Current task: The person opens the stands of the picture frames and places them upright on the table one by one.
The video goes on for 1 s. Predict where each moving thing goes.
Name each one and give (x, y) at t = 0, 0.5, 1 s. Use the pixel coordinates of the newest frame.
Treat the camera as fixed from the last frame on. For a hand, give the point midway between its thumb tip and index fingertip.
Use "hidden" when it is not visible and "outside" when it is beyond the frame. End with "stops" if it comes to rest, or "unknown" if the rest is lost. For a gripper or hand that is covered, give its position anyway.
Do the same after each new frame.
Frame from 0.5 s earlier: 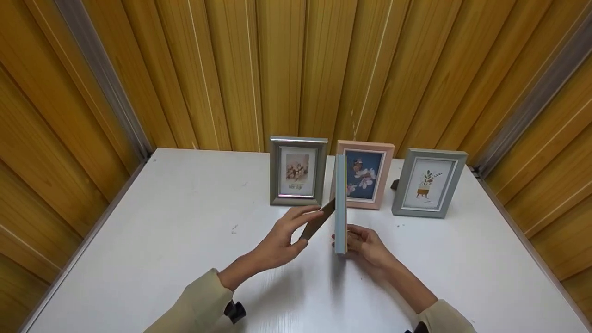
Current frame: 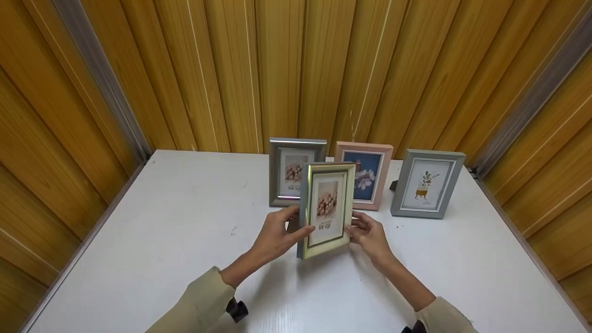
gold picture frame: (327, 209) (303, 197) hidden
left hand: (318, 222) (283, 207) unknown
right hand: (351, 223) (336, 212) unknown

